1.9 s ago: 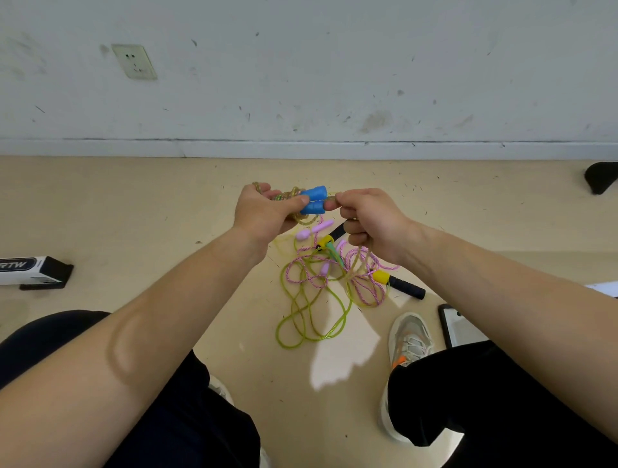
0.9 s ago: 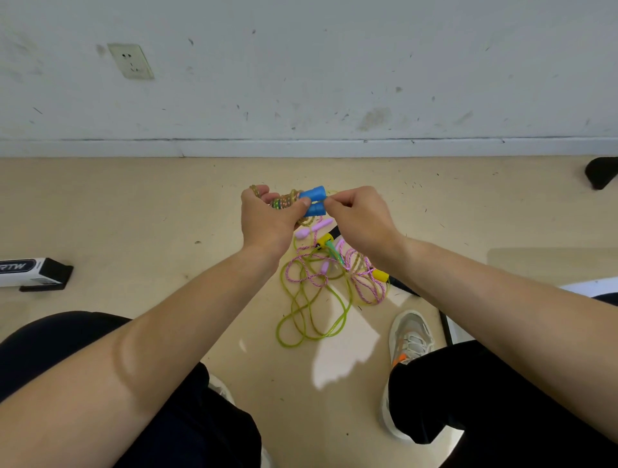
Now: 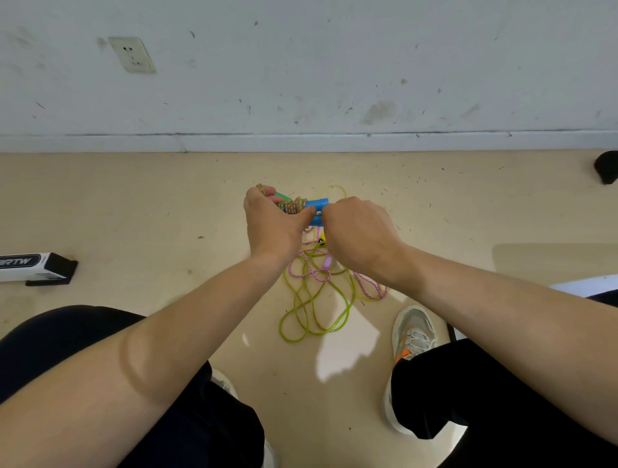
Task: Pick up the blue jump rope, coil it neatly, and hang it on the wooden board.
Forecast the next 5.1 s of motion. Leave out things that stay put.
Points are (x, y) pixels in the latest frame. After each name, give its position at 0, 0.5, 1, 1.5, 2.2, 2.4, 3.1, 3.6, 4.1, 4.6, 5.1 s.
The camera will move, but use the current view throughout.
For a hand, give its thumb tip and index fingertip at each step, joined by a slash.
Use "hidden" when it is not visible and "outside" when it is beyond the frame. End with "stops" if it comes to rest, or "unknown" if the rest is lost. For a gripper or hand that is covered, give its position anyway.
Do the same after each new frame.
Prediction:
blue-handled jump rope: (302, 206) (300, 209) (305, 210) (314, 222) (325, 221) (325, 219) (331, 221) (339, 219) (340, 219) (346, 224) (352, 231)
left hand: (312, 206)/(274, 191) (311, 205)/(274, 195) (306, 215)/(276, 187) (315, 231)/(296, 195) (331, 234)/(323, 195) (330, 234)/(324, 193) (300, 183)/(319, 181) (305, 185)/(325, 171) (311, 193)/(325, 180) (315, 198)/(312, 197) (321, 219)/(289, 208)
right hand: (339, 221)/(331, 218) (332, 224)/(325, 222) (335, 214)/(341, 234) (327, 232)/(335, 251) (319, 187)/(322, 196) (330, 172)/(332, 183) (342, 151)/(336, 179) (353, 161)/(350, 179) (348, 162)/(334, 170) (337, 167)/(317, 173) (331, 181)/(320, 189)

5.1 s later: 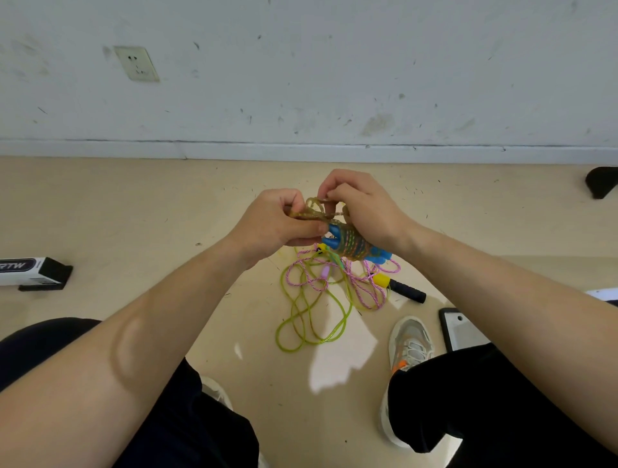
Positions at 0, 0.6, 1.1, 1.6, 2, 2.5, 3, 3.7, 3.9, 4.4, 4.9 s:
blue-handled jump rope: (351, 242) (334, 242) (337, 249) (321, 248) (331, 238) (334, 231) (342, 230) (326, 199) (321, 191) (324, 60) hidden
left hand: (322, 230)/(291, 218) (312, 216)/(287, 200) (320, 222)/(296, 200) (327, 204)/(319, 200) (339, 227)/(335, 217) (342, 235)/(350, 228) (345, 213)/(347, 219) (321, 166)/(316, 156) (318, 155)/(315, 150) outside unknown
right hand: (331, 193)/(321, 200) (305, 197)/(298, 180) (317, 194)/(314, 197) (320, 186)/(324, 196) (317, 185)/(321, 193) (322, 177)/(325, 182) (336, 153)/(341, 162) (324, 140)/(324, 147) (317, 134)/(318, 139) outside unknown

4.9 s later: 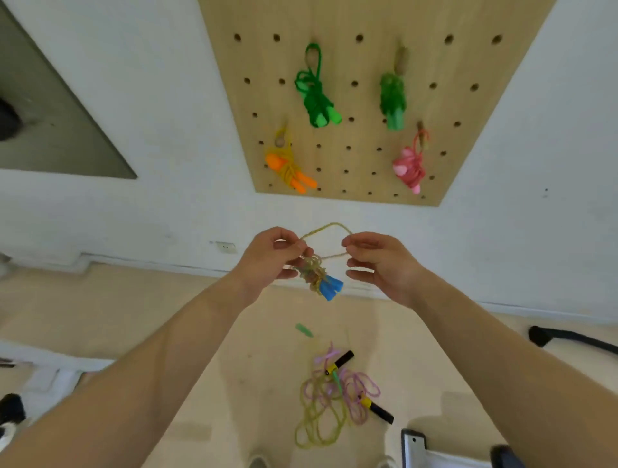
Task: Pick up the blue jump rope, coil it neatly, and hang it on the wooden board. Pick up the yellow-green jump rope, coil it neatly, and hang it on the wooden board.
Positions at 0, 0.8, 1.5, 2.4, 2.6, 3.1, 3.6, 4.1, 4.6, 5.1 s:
blue-handled jump rope: (318, 276) (275, 93) (253, 6) (273, 35) (273, 35) (273, 35) hidden hidden hidden hidden
left hand: (305, 242)/(298, 244) outside/(251, 1) outside outside (239, 29)/(240, 15) (315, 186)/(309, 177) (326, 290)/(322, 282) (319, 349)/(316, 345) (329, 375)/(332, 369) (330, 384)/(331, 363)
right hand: (347, 250)/(341, 246) outside outside outside outside (377, 186)/(381, 174) (352, 287)/(353, 278) (337, 346)/(337, 339) (342, 377)/(341, 376) (333, 377)/(335, 381)

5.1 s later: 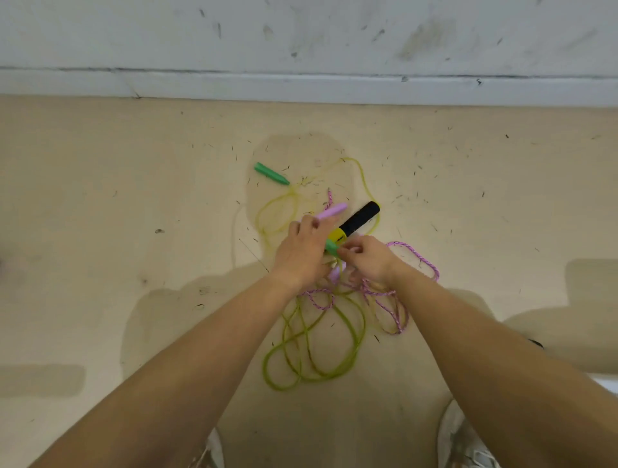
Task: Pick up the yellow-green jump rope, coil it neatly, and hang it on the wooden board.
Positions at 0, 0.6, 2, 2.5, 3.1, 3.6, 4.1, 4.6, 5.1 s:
yellow-green jump rope with green handles: (314, 220) (267, 165) (226, 153) (340, 211) (266, 132) (314, 208) (275, 181) (241, 136) (330, 228)
left hand: (331, 266)/(332, 222) (192, 107)/(212, 132) (192, 98)/(206, 122) (364, 238)/(373, 261) (206, 3)/(218, 20) (345, 230)/(351, 243) (283, 122)/(296, 160) (160, 42)/(165, 49) (349, 253)/(359, 274)
right hand: (338, 249)/(342, 258) (423, 253)/(438, 273) (410, 262)/(388, 279) (467, 117)/(441, 106) (337, 313)/(323, 314) (394, 126)/(356, 140) (493, 158)/(451, 190) (336, 319)/(340, 344) (460, 101)/(447, 101)

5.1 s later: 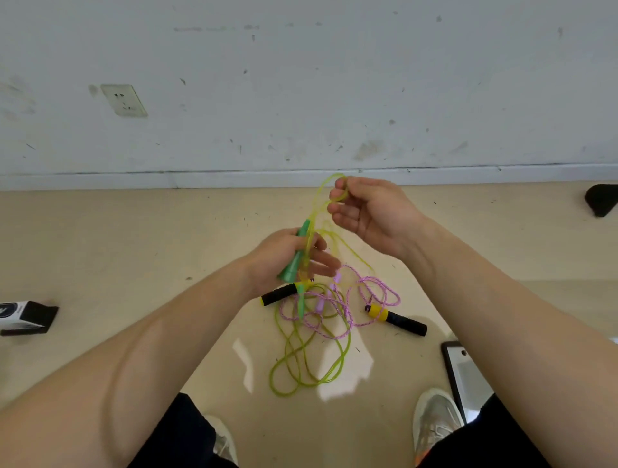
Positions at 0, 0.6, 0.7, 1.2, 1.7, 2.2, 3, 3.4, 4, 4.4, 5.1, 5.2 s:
yellow-green jump rope with green handles: (311, 241) (296, 219) (290, 213) (264, 217) (293, 244) (321, 268) (305, 256) (315, 265) (315, 283) (312, 278) (296, 244) (294, 247)
left hand: (317, 243)/(322, 250) (290, 179)/(298, 186) (279, 171)/(287, 180) (225, 175)/(234, 178) (255, 203)/(255, 211) (337, 254)/(346, 267) (323, 243)/(331, 256) (323, 238)/(339, 258) (331, 246)/(344, 263) (326, 241)/(338, 254) (305, 207)/(312, 191) (304, 208)/(309, 192)
right hand: (345, 185)/(337, 185) (330, 245)/(309, 259) (321, 236)/(309, 274) (338, 270)/(327, 274) (350, 221)/(345, 230) (380, 186)/(374, 189) (334, 223)/(341, 245) (335, 217)/(337, 219) (348, 240)/(334, 235) (336, 229)/(363, 235) (308, 220)/(304, 235) (306, 224)/(300, 238)

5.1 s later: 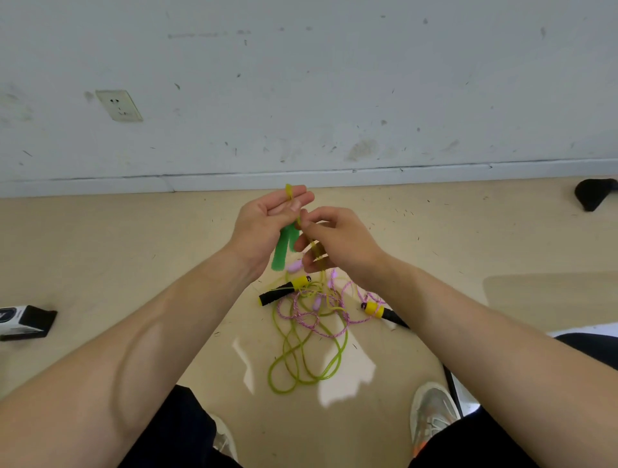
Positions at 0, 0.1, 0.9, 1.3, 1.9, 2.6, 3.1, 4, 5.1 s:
yellow-green jump rope with green handles: (290, 240) (288, 243) (298, 232) (295, 228) (304, 237) (300, 236) (301, 230) (313, 230) (295, 222)
left hand: (298, 204)/(304, 189) (297, 205)/(301, 190) (291, 215)/(293, 197) (289, 214)/(286, 197) (287, 213)/(294, 198) (287, 216)/(298, 200) (302, 215)/(292, 205) (298, 213)/(299, 198) (290, 208)/(290, 190)
right hand: (300, 217)/(297, 231) (298, 221)/(293, 234) (302, 231)/(284, 226) (294, 236)/(305, 243) (328, 240)/(319, 239) (318, 222)/(309, 228) (304, 239)/(298, 248) (327, 243)/(328, 249) (306, 237)/(296, 250)

